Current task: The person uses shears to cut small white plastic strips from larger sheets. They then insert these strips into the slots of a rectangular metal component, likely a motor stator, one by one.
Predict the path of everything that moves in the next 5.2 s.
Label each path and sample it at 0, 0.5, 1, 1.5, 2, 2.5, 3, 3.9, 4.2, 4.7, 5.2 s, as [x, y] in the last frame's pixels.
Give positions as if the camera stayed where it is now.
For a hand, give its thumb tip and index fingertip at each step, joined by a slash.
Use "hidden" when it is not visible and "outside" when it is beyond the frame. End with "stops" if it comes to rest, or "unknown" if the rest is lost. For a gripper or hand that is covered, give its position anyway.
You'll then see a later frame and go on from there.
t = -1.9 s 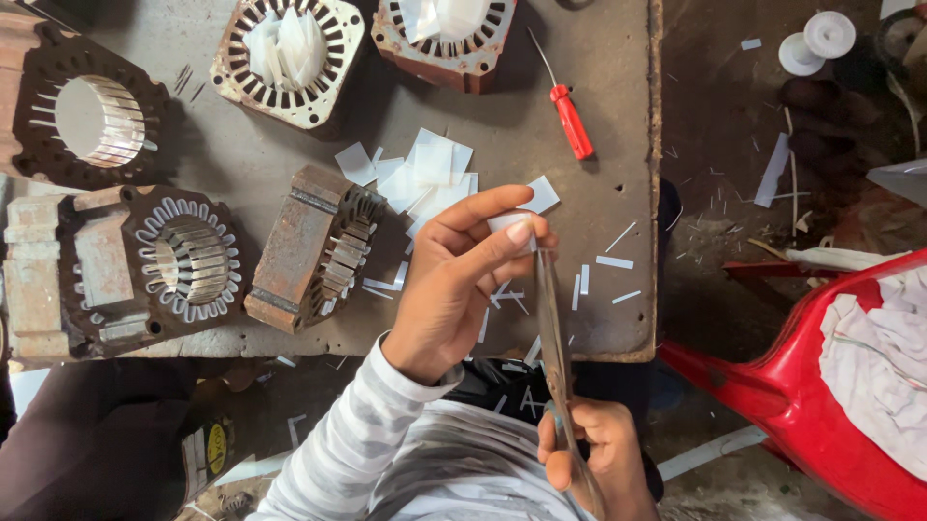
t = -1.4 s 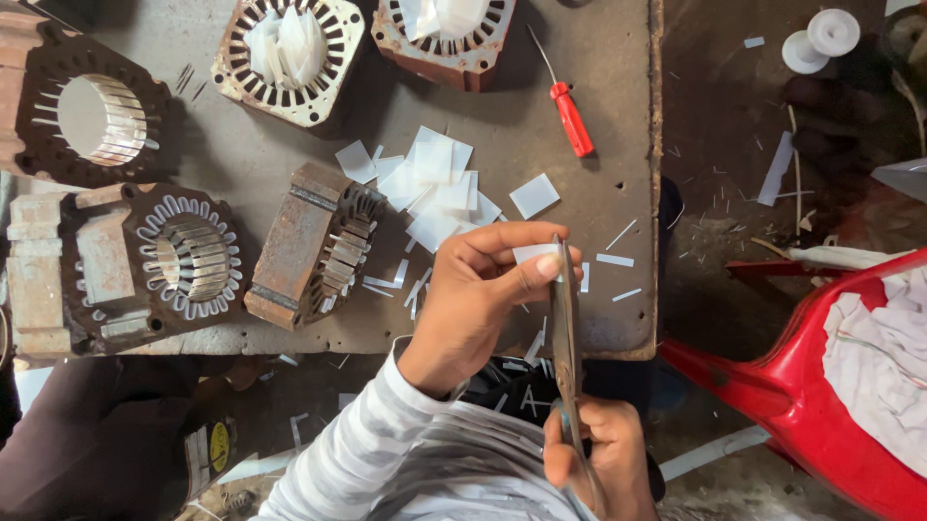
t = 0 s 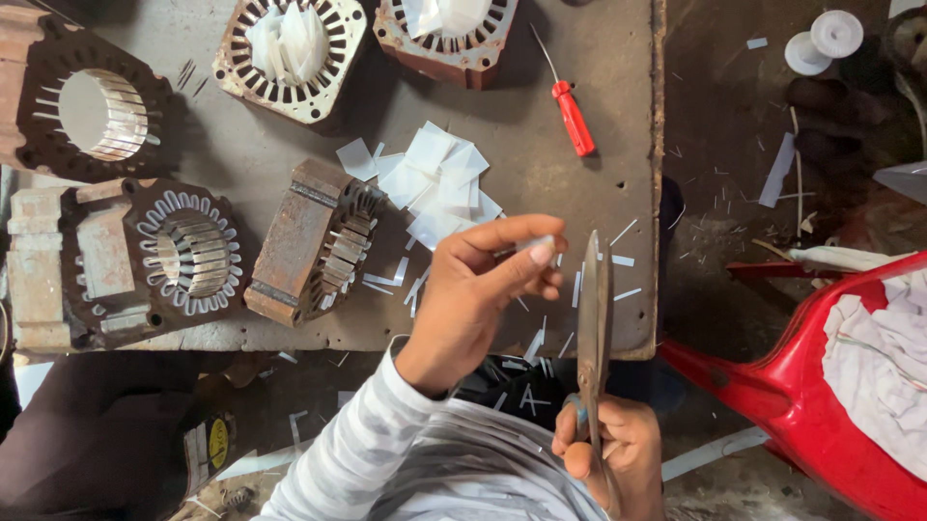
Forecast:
large metal shears: [589, 373] [569, 374] [574, 373] [588, 379] [561, 379] [574, 373] [674, 176] [640, 108] stops
pile of white plastic pieces: [439, 185] [439, 185] [439, 185] [439, 185] [439, 185] [439, 185] [439, 185] [439, 185] [439, 185] [439, 185] [456, 132]
small white plastic strip: [536, 247] [541, 241] [549, 248] [541, 248] [532, 236] [545, 256] [535, 276] [554, 335] [545, 352] [553, 301] [564, 292]
left hand: [539, 253]/[554, 231] [549, 250]/[557, 216] [539, 248]/[555, 222] [531, 245]/[552, 221] [539, 242]/[547, 209] [562, 261]/[569, 236] [518, 278]/[521, 273] [532, 340]/[537, 326] [522, 357]/[529, 357] [503, 297]/[487, 243] [546, 192]/[487, 110]
right hand: [578, 467]/[566, 444] [564, 476]/[557, 447] [539, 442]/[561, 450] [575, 472]/[567, 450] [561, 484]/[553, 455] [537, 442]/[559, 449] [660, 262]/[674, 258] [577, 315]/[586, 322] [567, 331]/[567, 333] [559, 300]/[571, 278] [564, 295]/[582, 273]

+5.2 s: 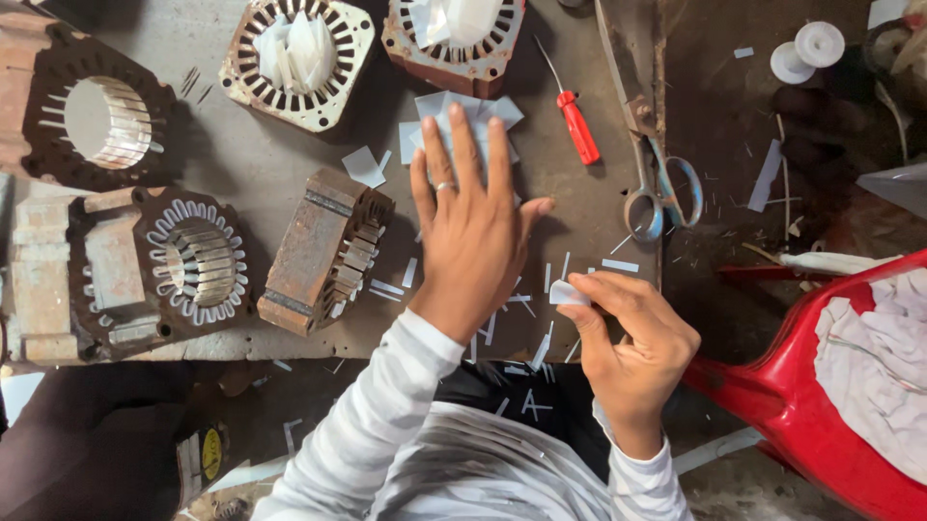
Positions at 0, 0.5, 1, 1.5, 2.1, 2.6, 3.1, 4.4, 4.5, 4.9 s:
small rusty stator core: [324, 250] [324, 250] [324, 250] [324, 250] [331, 238] [385, 264] [445, 233] [447, 255] [448, 257] [436, 248]
small white plastic strip: [566, 294] [565, 296] [567, 297] [571, 297] [566, 294] [544, 299] [492, 286] [473, 285] [475, 285] hidden
left hand: [547, 197]/[491, 117] [543, 212]/[474, 120] [528, 208]/[491, 122] [493, 220]/[492, 187] [301, 258]/[240, 221] [377, 313]/[297, 200] [461, 270]/[405, 183] [469, 277]/[422, 208] [466, 275]/[416, 203] [438, 269]/[384, 184]
right hand: [566, 297]/[584, 276] [560, 297]/[582, 273] [563, 300]/[586, 278] [570, 299]/[588, 280] [568, 295]/[587, 279] [551, 305]/[565, 286] [502, 288]/[510, 270] [482, 291]/[483, 268] [480, 291]/[495, 266] [473, 265]/[494, 251]

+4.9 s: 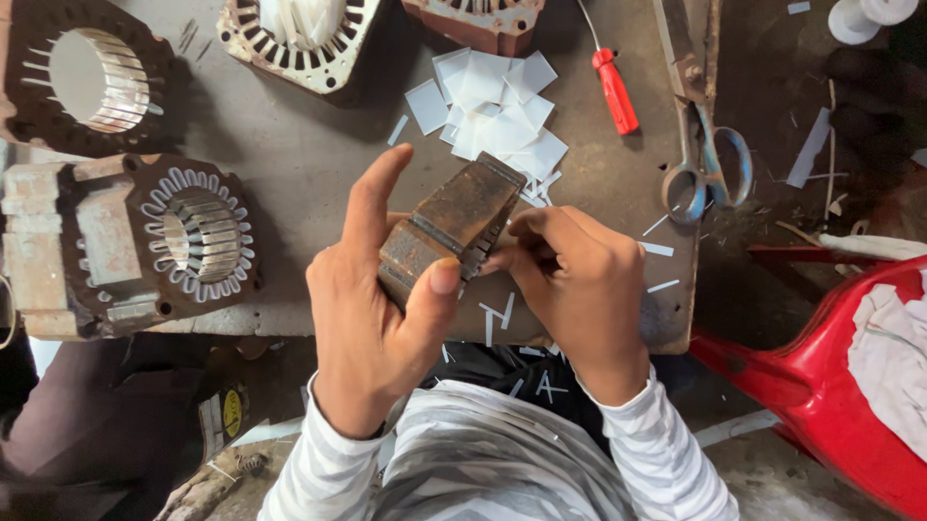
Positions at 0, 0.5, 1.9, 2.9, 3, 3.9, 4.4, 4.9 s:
small rusty stator core: [455, 226] [461, 232] [476, 259] [465, 265] [465, 265] [501, 255] [417, 297] [400, 324]
small white plastic strip: hidden hidden [541, 304] [581, 365] [578, 371] [516, 343] [443, 341] [446, 354]
left hand: [460, 259]/[399, 154] [478, 269]/[415, 154] [430, 287]/[367, 210] [555, 376]/[559, 352] [556, 382]/[563, 367] [577, 255]/[540, 182] [427, 329]/[341, 210] [395, 401]/[346, 267]
right hand: [494, 245]/[518, 230] [486, 245]/[542, 152] [524, 349]/[545, 305] [598, 347]/[606, 350] [601, 352]/[602, 352] [533, 347]/[539, 334] [460, 341]/[466, 333] [438, 375]/[455, 334]

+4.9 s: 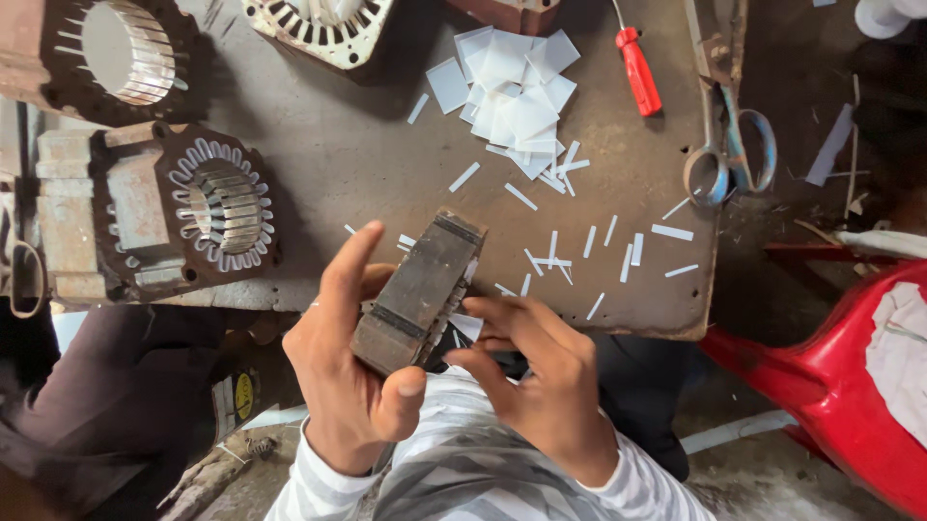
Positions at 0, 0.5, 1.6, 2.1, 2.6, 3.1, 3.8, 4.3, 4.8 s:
small rusty stator core: [422, 292] [420, 288] [454, 223] [485, 199] [472, 221] [472, 221] [472, 221] [466, 218] [468, 213]
small white plastic strip: hidden hidden [521, 118] [635, 201] [626, 323] [615, 349] [614, 322] [506, 261] [482, 257]
left hand: [422, 363]/[370, 232] [411, 357]/[378, 229] [466, 232]/[380, 127] [526, 170]/[459, 105] [597, 337]/[605, 313] [596, 358]/[596, 338] [575, 382]/[568, 334] [497, 199]/[515, 158] [464, 255]/[483, 206]
right hand: [456, 348]/[475, 307] [456, 308]/[490, 280] [519, 124]/[533, 115] [680, 186]/[667, 179] [631, 319]/[645, 301] [640, 326]/[645, 332] [622, 324]/[640, 303] [518, 263]/[526, 253] [500, 255]/[507, 247]

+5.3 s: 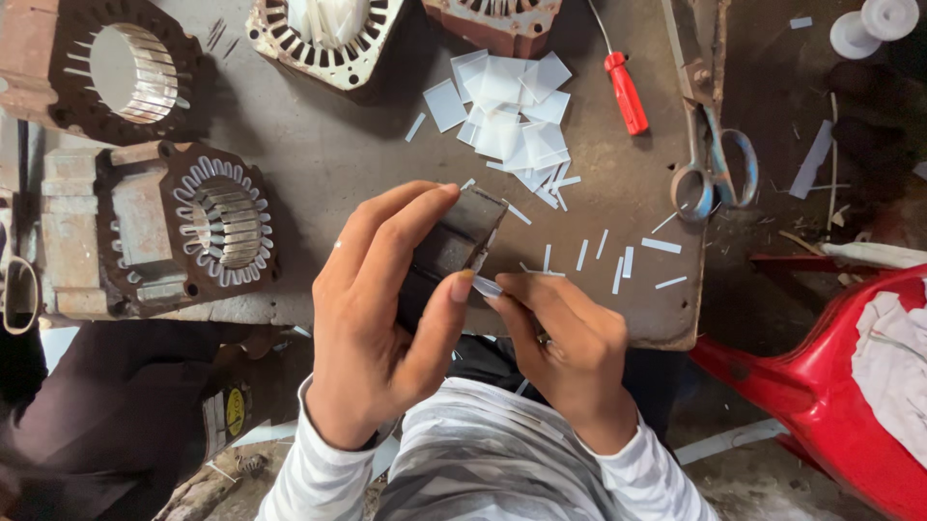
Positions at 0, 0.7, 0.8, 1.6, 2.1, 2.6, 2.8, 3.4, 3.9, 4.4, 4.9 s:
small rusty stator core: [452, 250] [459, 262] [459, 257] [481, 252] [481, 252] [481, 252] [481, 252] [481, 252] [476, 247] [470, 237] [469, 238]
small white plastic strip: hidden hidden hidden [627, 242] [604, 365] [580, 360] [572, 375] [556, 340] [510, 284] [505, 276] [499, 268]
left hand: [464, 272]/[443, 197] [441, 279]/[451, 221] [450, 272]/[454, 224] [516, 270]/[500, 236] [583, 376]/[582, 353] [562, 369]/[561, 347] [555, 377]/[557, 376] [405, 344]/[408, 305] [423, 325]/[452, 286] [411, 310]/[443, 280] [403, 310]/[438, 285]
right hand: [496, 294]/[507, 277] [505, 254]/[531, 229] [553, 205]/[575, 180] [659, 233]/[658, 222] [622, 357]/[634, 338] [602, 343]/[610, 347] [593, 354]/[594, 354] [567, 338]/[574, 324] [525, 287]/[533, 275] [508, 260]/[515, 250] [505, 277]/[514, 252]

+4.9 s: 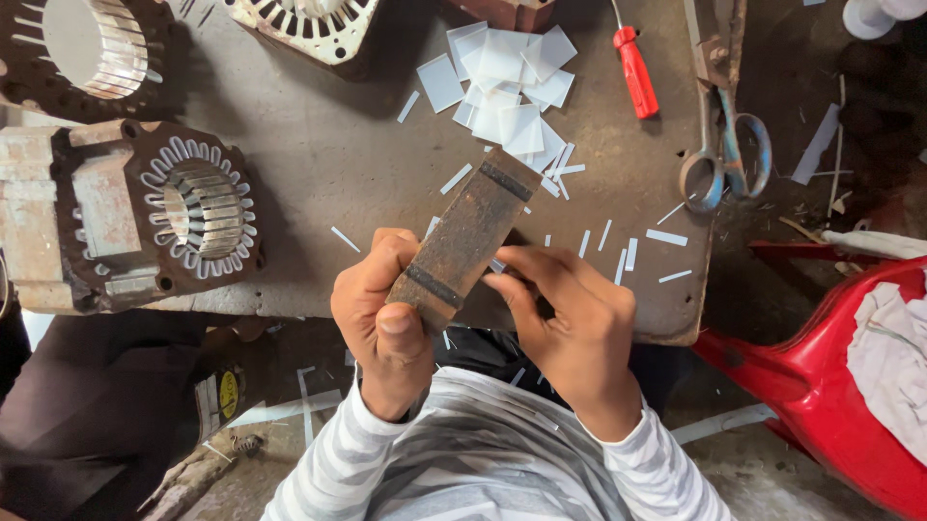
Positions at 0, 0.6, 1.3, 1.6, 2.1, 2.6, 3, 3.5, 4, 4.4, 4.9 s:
small rusty stator core: [465, 237] [459, 257] [469, 276] [472, 287] [472, 287] [472, 287] [472, 287] [455, 270] [459, 268] [456, 263] [464, 267]
small white plastic strip: hidden hidden hidden [620, 337] [599, 353] [571, 380] [580, 336] [516, 295] [483, 286] [490, 294] hidden
left hand: [394, 323]/[430, 284] [385, 334]/[426, 295] [385, 340]/[395, 277] [584, 465]/[562, 422] [572, 366]/[579, 342] [555, 374]/[554, 375] [385, 376]/[386, 309] [419, 267]/[439, 286] [428, 278]/[442, 286] stops
right hand: [502, 274]/[513, 248] [515, 234]/[535, 209] [530, 134]/[528, 114] [649, 302]/[674, 279] [621, 337]/[631, 341] [583, 381]/[585, 355] [595, 335]/[608, 318] [535, 292]/[542, 284] [493, 284]/[501, 272] [494, 302]/[509, 286] [492, 268]/[520, 255]

